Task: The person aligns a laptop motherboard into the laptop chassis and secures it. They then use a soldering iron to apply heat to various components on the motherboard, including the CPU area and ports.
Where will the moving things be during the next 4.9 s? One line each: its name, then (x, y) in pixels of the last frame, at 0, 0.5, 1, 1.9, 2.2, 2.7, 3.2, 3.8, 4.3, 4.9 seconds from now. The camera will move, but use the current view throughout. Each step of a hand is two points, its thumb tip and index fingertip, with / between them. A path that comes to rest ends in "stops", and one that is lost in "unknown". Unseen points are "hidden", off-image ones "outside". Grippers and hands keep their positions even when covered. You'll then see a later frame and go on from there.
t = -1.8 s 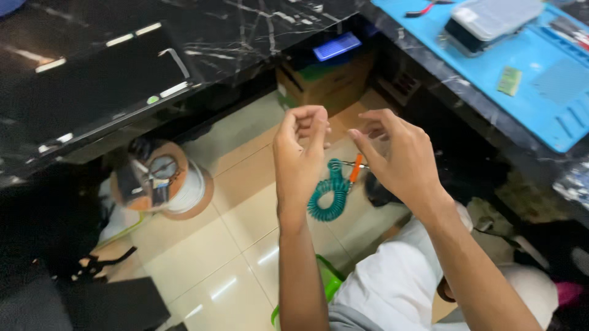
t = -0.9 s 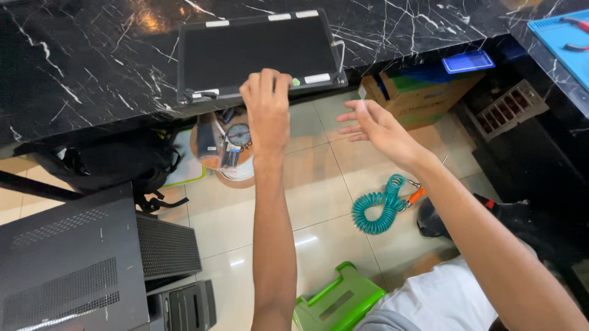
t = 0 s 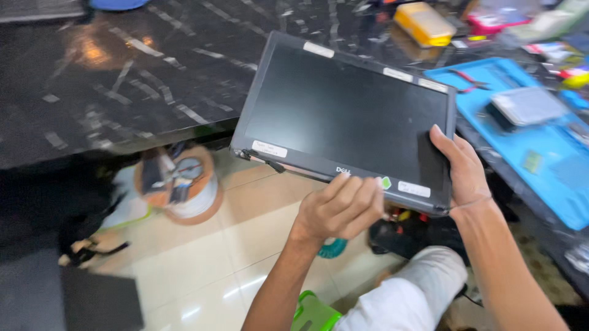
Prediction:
black Dell laptop screen assembly: (348, 124) outside outside outside outside outside outside outside outside outside
left hand: (380, 197)/(378, 192) (460, 200)/(447, 162) (519, 330)/(514, 321) outside/(500, 257) outside/(511, 254) (513, 329)/(489, 255) (516, 323)/(490, 251) (520, 325)/(497, 252) (527, 325)/(504, 256) (550, 263)/(539, 277)
right hand: (433, 129)/(415, 135) outside outside outside outside outside outside outside outside outside

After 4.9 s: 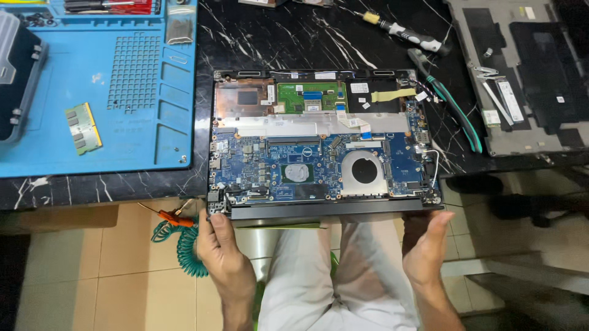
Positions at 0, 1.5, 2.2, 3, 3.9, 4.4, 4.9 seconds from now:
left hand: (214, 216)/(234, 224) (224, 214)/(238, 228) (216, 222)/(230, 209) (233, 213)/(240, 199) (234, 211)/(245, 216) (234, 211)/(245, 217) (236, 212)/(251, 219)
right hand: (450, 216)/(424, 189) (441, 192)/(438, 209) (442, 191)/(445, 218) (447, 192)/(439, 188) (436, 203)/(417, 193) (443, 212)/(425, 187) (440, 202)/(414, 195)

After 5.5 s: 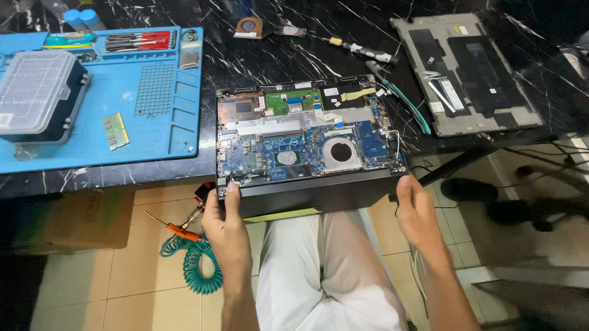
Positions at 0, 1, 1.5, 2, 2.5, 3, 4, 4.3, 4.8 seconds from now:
black and grey precision screwdriver: (364, 51) (364, 51) (355, 45) (277, 74) (268, 79) (276, 103) (275, 137) (275, 139) (276, 147)
tiny screw: hidden hidden hidden hidden hidden (193, 126) (210, 159) (206, 159) (207, 168)
left hand: (229, 186)/(237, 192) (320, 162)/(307, 154) (322, 146)/(315, 143) (175, 146)/(168, 142) (182, 139)/(182, 139) (188, 128)/(187, 131) (205, 160)/(210, 161) (202, 161)/(207, 162) (218, 166)/(203, 172)
right hand: (405, 177)/(402, 201) (366, 67)/(373, 53) (355, 46)/(357, 41) (279, 82)/(279, 69) (268, 86)/(268, 73) (280, 110)/(277, 96) (279, 146)/(275, 129) (280, 145)/(277, 132) (276, 150)/(276, 138)

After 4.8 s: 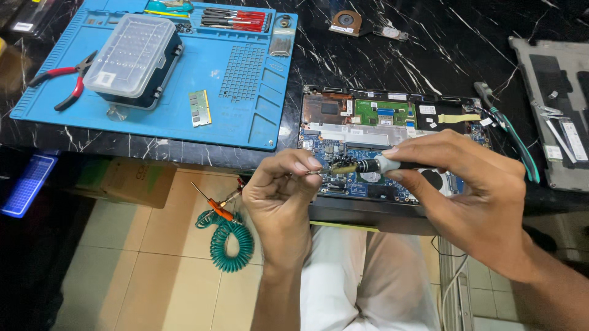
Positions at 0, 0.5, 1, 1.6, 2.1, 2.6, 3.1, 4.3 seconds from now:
black and grey precision screwdriver: (387, 165) (386, 166) (386, 166) (382, 165) (381, 168) (384, 176) (396, 178) (392, 177)
tiny screw: (307, 172) (308, 173) (313, 172) (307, 173) (310, 178) (318, 184) stops
left hand: (320, 172)/(302, 175) (311, 172)/(304, 170) (310, 173)/(308, 173) (305, 176)/(305, 175) (306, 181)/(302, 176) (310, 186)/(309, 185) (317, 190)/(316, 183) (320, 189)/(319, 183)
right hand: (388, 169)/(392, 156) (386, 170)/(392, 156) (386, 172)/(392, 158) (384, 171)/(390, 157) (382, 174)/(388, 164) (383, 183)/(383, 166) (399, 187)/(403, 172) (392, 183)/(400, 171)

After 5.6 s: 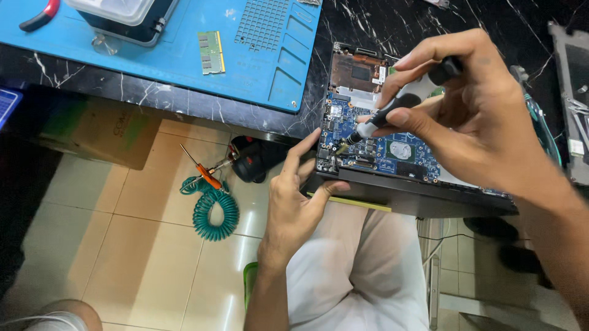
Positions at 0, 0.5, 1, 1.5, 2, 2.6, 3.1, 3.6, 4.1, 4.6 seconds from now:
black Dell laptop screen assembly: (410, 197) (406, 197) (406, 197) (381, 195) (369, 193) (373, 184) (375, 173) (377, 170) stops
black and grey precision screwdriver: (391, 112) (388, 113) (374, 130) (361, 121) (362, 125) (376, 121) (385, 121) (388, 125) (385, 125) (387, 117)
left hand: (348, 182)/(318, 130) (336, 185)/(319, 129) (346, 182)/(317, 130) (346, 183)/(318, 130) (349, 183)/(318, 131) (347, 177)/(326, 127) (361, 172)/(329, 126) stops
right hand: (387, 115)/(410, 66) (382, 122)/(394, 77) (359, 149)/(383, 137) (343, 141)/(349, 105) (324, 157)/(360, 115) (359, 145)/(351, 108) (365, 136)/(370, 126) (369, 137)/(381, 117) (364, 136)/(385, 122) (363, 134)/(379, 106)

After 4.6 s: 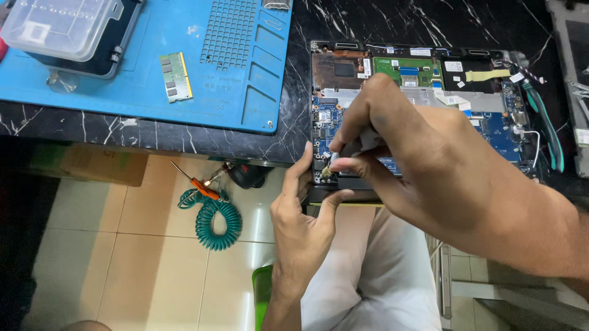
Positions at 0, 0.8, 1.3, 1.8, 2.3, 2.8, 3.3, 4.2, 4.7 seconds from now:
black Dell laptop screen assembly: (357, 195) (400, 180) (400, 180) (400, 180) (400, 180) (400, 180) (400, 180) (400, 180) (395, 195)
black and grey precision screwdriver: (362, 143) (436, 106) (441, 114) (451, 133) (441, 149) (428, 142) (418, 142) (426, 138) (428, 122)
tiny screw: hidden hidden hidden (314, 145) (309, 156) (307, 154) (318, 158) (324, 152) hidden
left hand: (347, 188)/(309, 144) (268, 127)/(264, 115) (263, 122)/(268, 126) (312, 150)/(307, 149) (306, 161)/(305, 155) (304, 157)/(304, 152) (312, 162)/(310, 160) (320, 162)/(314, 141) (352, 188)/(309, 147)
right hand: (338, 162)/(351, 133) (420, 110)/(480, 75) (414, 118)/(479, 95) (438, 134)/(495, 122) (428, 155)/(506, 146) (421, 150)/(487, 131) (420, 142)/(474, 126) (436, 136)/(477, 126) (393, 141)/(459, 72)

